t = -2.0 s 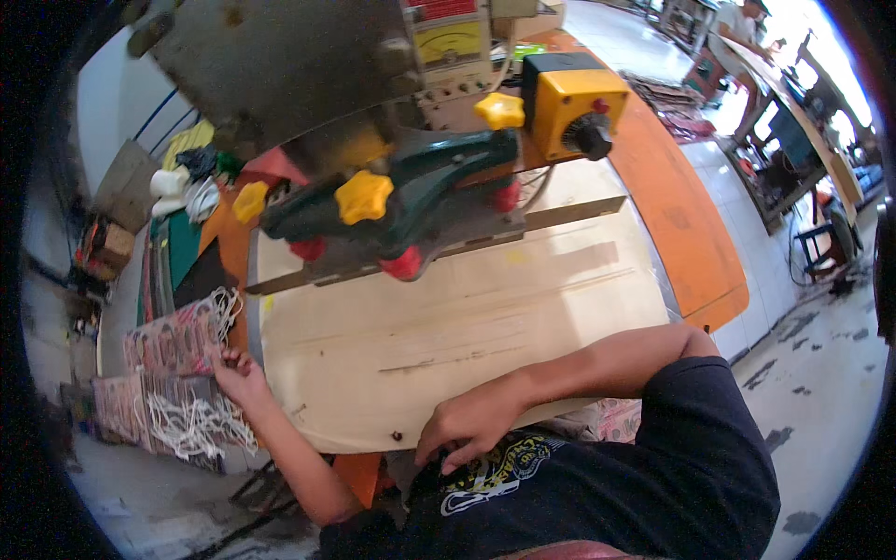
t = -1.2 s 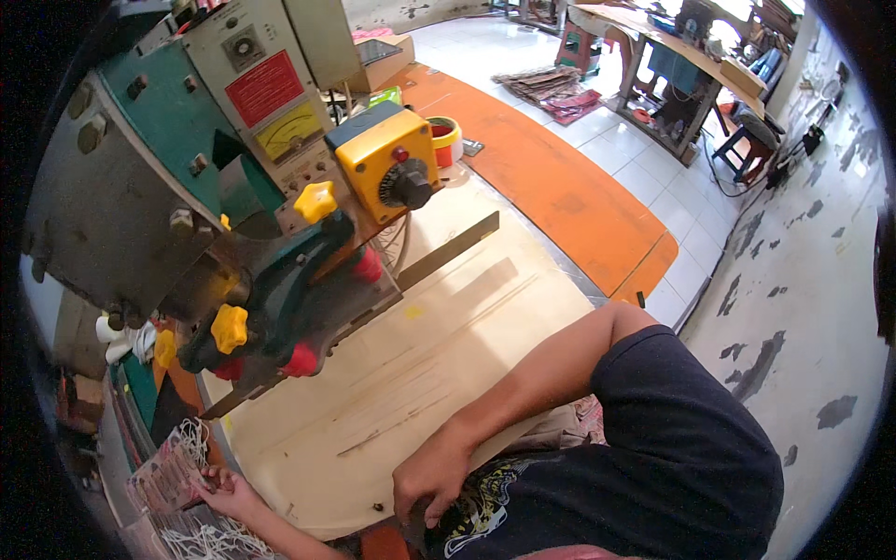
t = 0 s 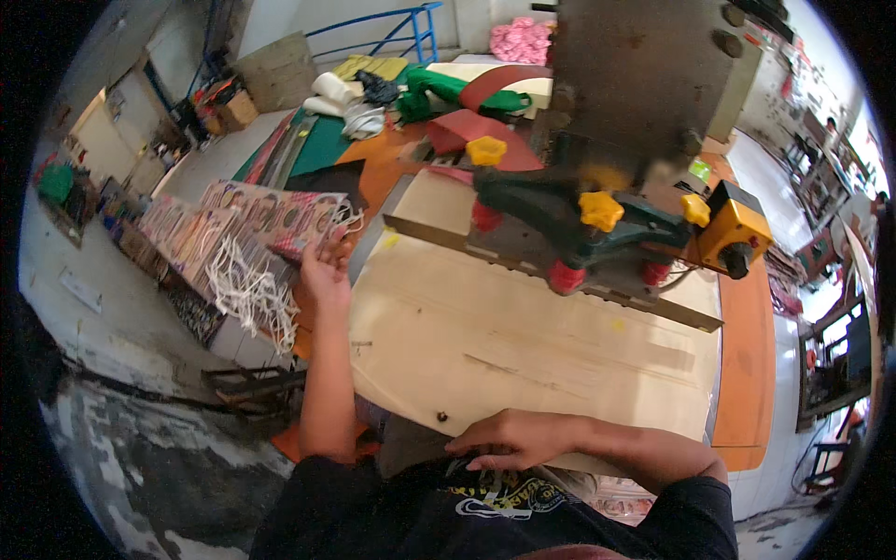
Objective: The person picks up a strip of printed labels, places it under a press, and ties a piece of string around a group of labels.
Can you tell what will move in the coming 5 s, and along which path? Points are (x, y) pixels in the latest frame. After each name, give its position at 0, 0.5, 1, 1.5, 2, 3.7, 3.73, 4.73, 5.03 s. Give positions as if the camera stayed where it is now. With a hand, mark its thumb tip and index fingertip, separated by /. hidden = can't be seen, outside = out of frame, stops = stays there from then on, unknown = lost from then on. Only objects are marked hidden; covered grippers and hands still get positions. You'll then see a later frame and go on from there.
pink printed Mahsuri label strip: (274, 214) (276, 213) (268, 205) (268, 207) (264, 203) (255, 181) (258, 179) (249, 170) (246, 157)
left hand: (309, 235)/(325, 227) (320, 233)/(336, 229) (304, 230)/(317, 222) (300, 233)/(297, 224) (293, 232)/(292, 226) (283, 189)/(287, 174) (285, 188)/(290, 172) (280, 172)/(283, 165) (275, 160)/(280, 156)

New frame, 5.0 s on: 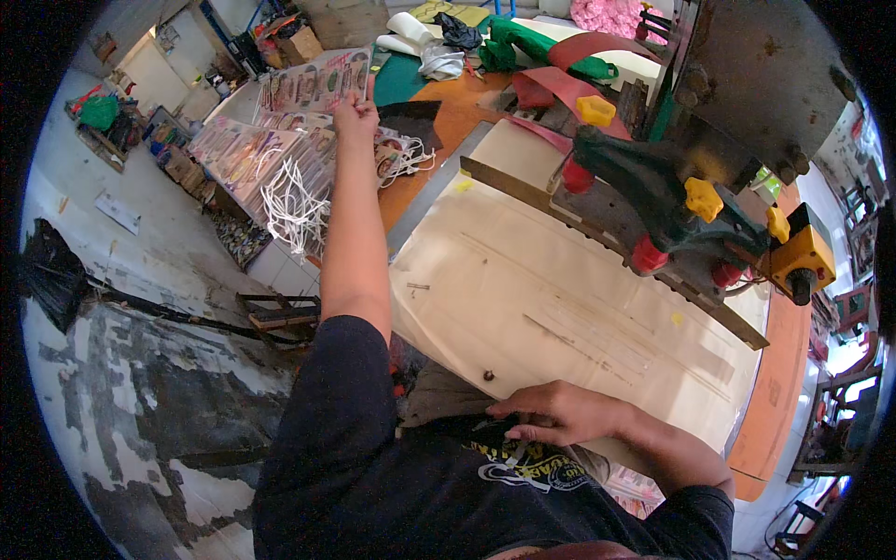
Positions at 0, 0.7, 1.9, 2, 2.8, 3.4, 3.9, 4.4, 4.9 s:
pink printed Mahsuri label strip: (311, 85) (311, 73) (300, 113) (300, 127) (263, 153) (443, 217) (540, 328) (646, 405) (681, 392)
left hand: (343, 91)/(350, 87) (345, 88)/(351, 83) (357, 267)/(339, 237) (340, 272)/(317, 236) (308, 292)/(309, 247) (380, 278)/(389, 260) (401, 322)/(406, 317) (466, 319)/(461, 307) (484, 290)/(479, 277)
right hand: (514, 437)/(494, 414) (515, 435)/(496, 414) (508, 436)/(488, 411) (509, 432)/(488, 408) (520, 388)/(497, 369) (660, 366)/(640, 340) (795, 449)/(799, 402) (745, 433)/(775, 402) (769, 427)/(801, 408)

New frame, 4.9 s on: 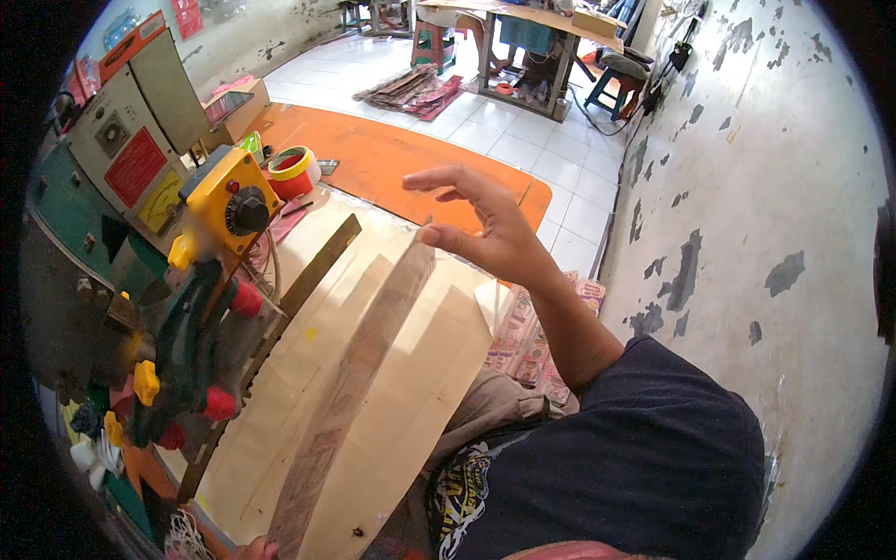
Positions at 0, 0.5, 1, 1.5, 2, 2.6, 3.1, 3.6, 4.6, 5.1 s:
pink printed Mahsuri label strip: (350, 385) (355, 404) (329, 441) (314, 425) (295, 418) stops
left hand: (268, 544)/(263, 538) outside outside (258, 522)/(234, 513) (246, 511)/(224, 501) (243, 516)/(225, 495) stops
right hand: (423, 240)/(416, 181) (439, 270)/(431, 256) (456, 253)/(450, 246) (420, 245)/(415, 244) (386, 257)/(374, 242) (378, 268)/(372, 260) (382, 275)/(376, 269) (374, 278)/(370, 270) stops

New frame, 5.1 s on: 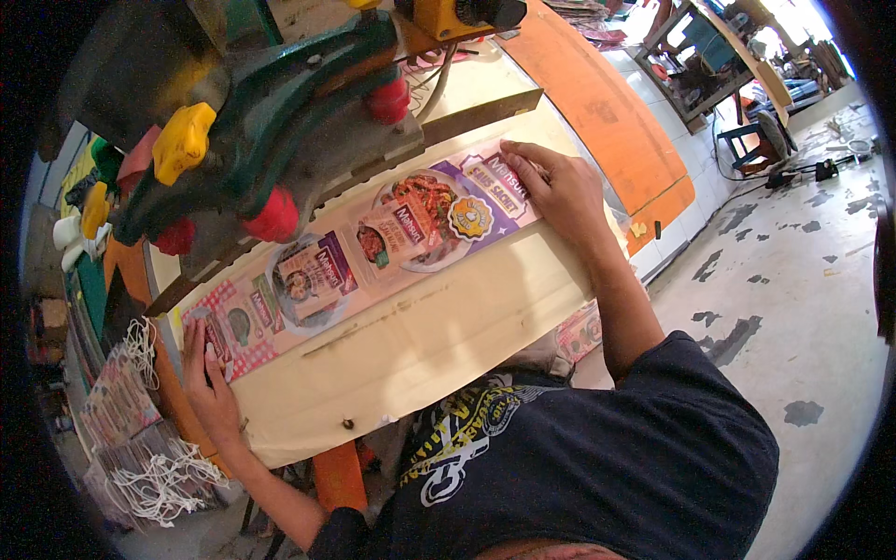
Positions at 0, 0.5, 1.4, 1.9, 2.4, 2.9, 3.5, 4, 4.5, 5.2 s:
left hand: (207, 349)/(199, 321) (208, 353)/(198, 325) (207, 352)/(193, 329) (206, 352)/(192, 332) (207, 352)/(192, 330) (206, 352)/(193, 332) (207, 354)/(191, 332) (208, 352)/(194, 333) (208, 352)/(192, 333) (225, 349)/(199, 326)

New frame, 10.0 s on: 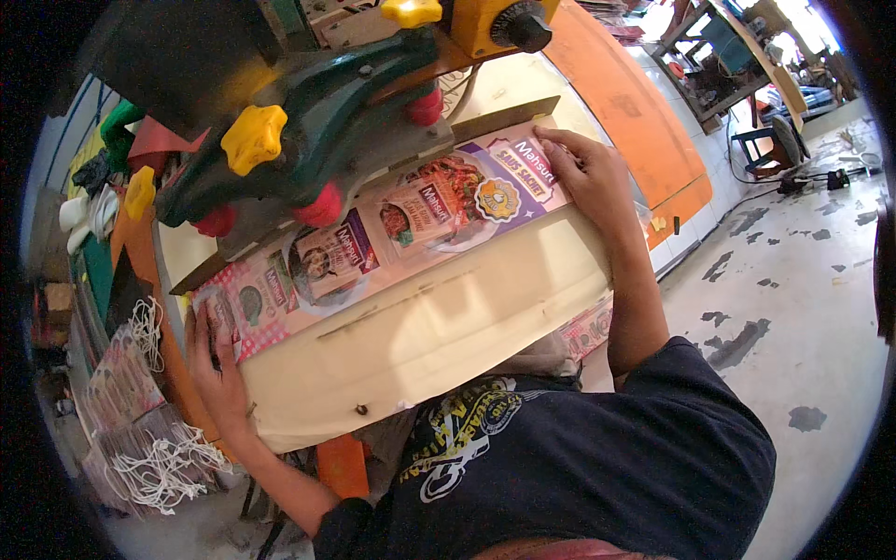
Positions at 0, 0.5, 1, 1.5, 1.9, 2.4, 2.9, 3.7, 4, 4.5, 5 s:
right hand: (550, 145)/(545, 134) (551, 147)/(546, 131) (552, 139)/(546, 126) (550, 139)/(543, 126) (548, 143)/(545, 128) (550, 146)/(545, 134) (550, 150)/(544, 127) (561, 165)/(555, 143) stops

